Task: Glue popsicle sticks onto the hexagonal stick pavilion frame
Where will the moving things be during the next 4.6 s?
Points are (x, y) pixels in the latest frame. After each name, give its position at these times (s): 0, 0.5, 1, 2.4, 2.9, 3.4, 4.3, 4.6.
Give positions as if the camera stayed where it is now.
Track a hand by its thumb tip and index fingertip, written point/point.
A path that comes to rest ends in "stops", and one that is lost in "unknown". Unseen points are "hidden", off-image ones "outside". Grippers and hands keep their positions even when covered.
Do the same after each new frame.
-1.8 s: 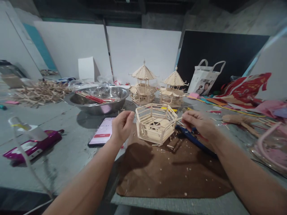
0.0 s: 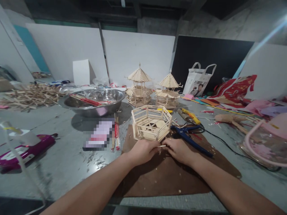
hexagonal stick pavilion frame: (151, 124) (151, 124) (151, 124) (148, 119) (147, 120) (147, 121) (148, 124) (149, 124)
yellow hot glue gun: (190, 116) (190, 116) (190, 116) (190, 116) hidden hidden (170, 112) (169, 113)
long thin wooden stick: (162, 146) (163, 146) (163, 147) (147, 156) stops
left hand: (158, 149)/(159, 150) (159, 149)/(157, 152) (160, 149)/(159, 150) (150, 144)/(148, 147) (149, 138)/(146, 140) (151, 141)/(151, 138) (139, 126)/(141, 125) (138, 123)/(141, 120)
right hand: (164, 147)/(163, 148) (172, 133)/(175, 136) (176, 135)/(174, 132) (191, 118)/(192, 120) unknown

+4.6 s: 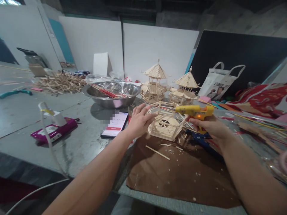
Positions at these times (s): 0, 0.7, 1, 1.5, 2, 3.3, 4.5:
yellow hot glue gun: (196, 112) (191, 114) (190, 114) (186, 116) (180, 119) (178, 119) (182, 118)
left hand: (153, 119)/(156, 116) (153, 118)/(155, 117) (154, 117)/(155, 117) (147, 111)/(147, 114) (155, 126)/(150, 129) stops
right hand: (188, 120)/(189, 119) (184, 124)/(185, 123) (183, 124)/(185, 124) (181, 123)/(181, 125) (175, 125)/(174, 124) (173, 125)/(171, 122) (177, 124)/(177, 126)

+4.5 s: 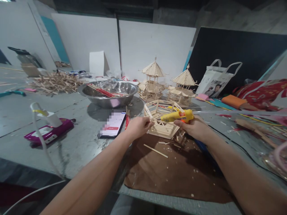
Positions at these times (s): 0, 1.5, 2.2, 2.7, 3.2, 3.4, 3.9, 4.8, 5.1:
yellow hot glue gun: (179, 116) (196, 114) (194, 115) (195, 115) (198, 115) (200, 114) (217, 109) (217, 120) (217, 124)
right hand: (174, 122)/(175, 124) (191, 121)/(191, 123) (189, 121)/(191, 124) (190, 122)/(191, 123) (194, 123)/(194, 125) (196, 121)/(203, 127) (211, 111)/(215, 115) (203, 114)/(203, 115) (184, 129)/(183, 128)

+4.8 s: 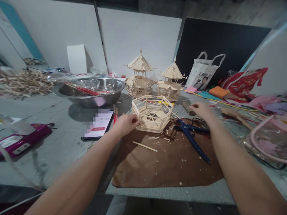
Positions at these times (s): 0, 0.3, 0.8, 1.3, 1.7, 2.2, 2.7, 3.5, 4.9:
short wooden stick piece: (152, 138) (152, 138) (152, 138) (152, 140) (153, 113) (150, 114) (149, 114) (149, 114) hidden
short wooden stick piece: (167, 139) (167, 139) (167, 139) (167, 139) (167, 139) (167, 139) (167, 139) (167, 139) (165, 132)
left hand: (141, 122)/(137, 124) (141, 121)/(138, 124) (142, 122)/(141, 126) stops
right hand: (190, 107)/(191, 108) (173, 123)/(172, 122) (174, 117)/(174, 118) (154, 139)/(154, 139) (156, 115)/(156, 116) (152, 114)/(153, 115) (150, 114)/(152, 115) (151, 113)/(153, 115) (167, 132)/(166, 133)

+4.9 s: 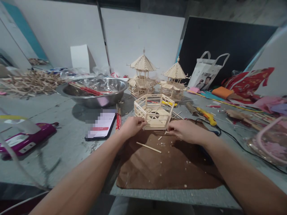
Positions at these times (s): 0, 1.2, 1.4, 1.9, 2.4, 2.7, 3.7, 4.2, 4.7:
long thin wooden stick: (149, 148) (149, 148) (149, 148) (149, 148) (149, 148) (149, 148) (157, 115) stops
short wooden stick piece: (169, 133) (166, 114) (167, 114) (167, 114) hidden hidden hidden hidden hidden
left hand: (146, 123)/(144, 128) (146, 123)/(144, 127) (146, 123)/(144, 127) (146, 123)/(144, 128) (146, 123)/(144, 127) (144, 123)/(145, 124) (142, 118)/(145, 111) (145, 118)/(147, 111) (148, 116)/(149, 111)
right hand: (171, 133)/(170, 134) (168, 114)/(166, 115) (168, 114)/(167, 115) (168, 114)/(167, 115) (171, 112)/(168, 112) (161, 148)/(161, 146) (170, 114)/(167, 115) stops

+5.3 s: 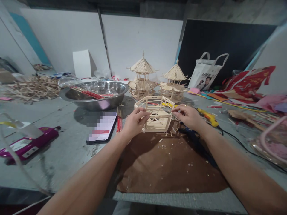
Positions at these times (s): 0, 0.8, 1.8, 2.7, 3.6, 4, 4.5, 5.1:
long thin wooden stick: (160, 115) (159, 116) (156, 121) (156, 117) (156, 116) (156, 116) (158, 116) (158, 116)
left hand: (149, 117)/(150, 116) (148, 116)/(150, 116) (159, 123)/(159, 134) (146, 120)/(148, 114) (147, 119)/(149, 114) (149, 117)/(151, 116) stops
right hand: (174, 113)/(171, 113) (171, 117)/(170, 117) (158, 132)/(156, 126) (166, 116)/(164, 116) (164, 116)/(162, 117) (164, 116)/(161, 117) (169, 116)/(167, 116) (171, 116)/(170, 115)

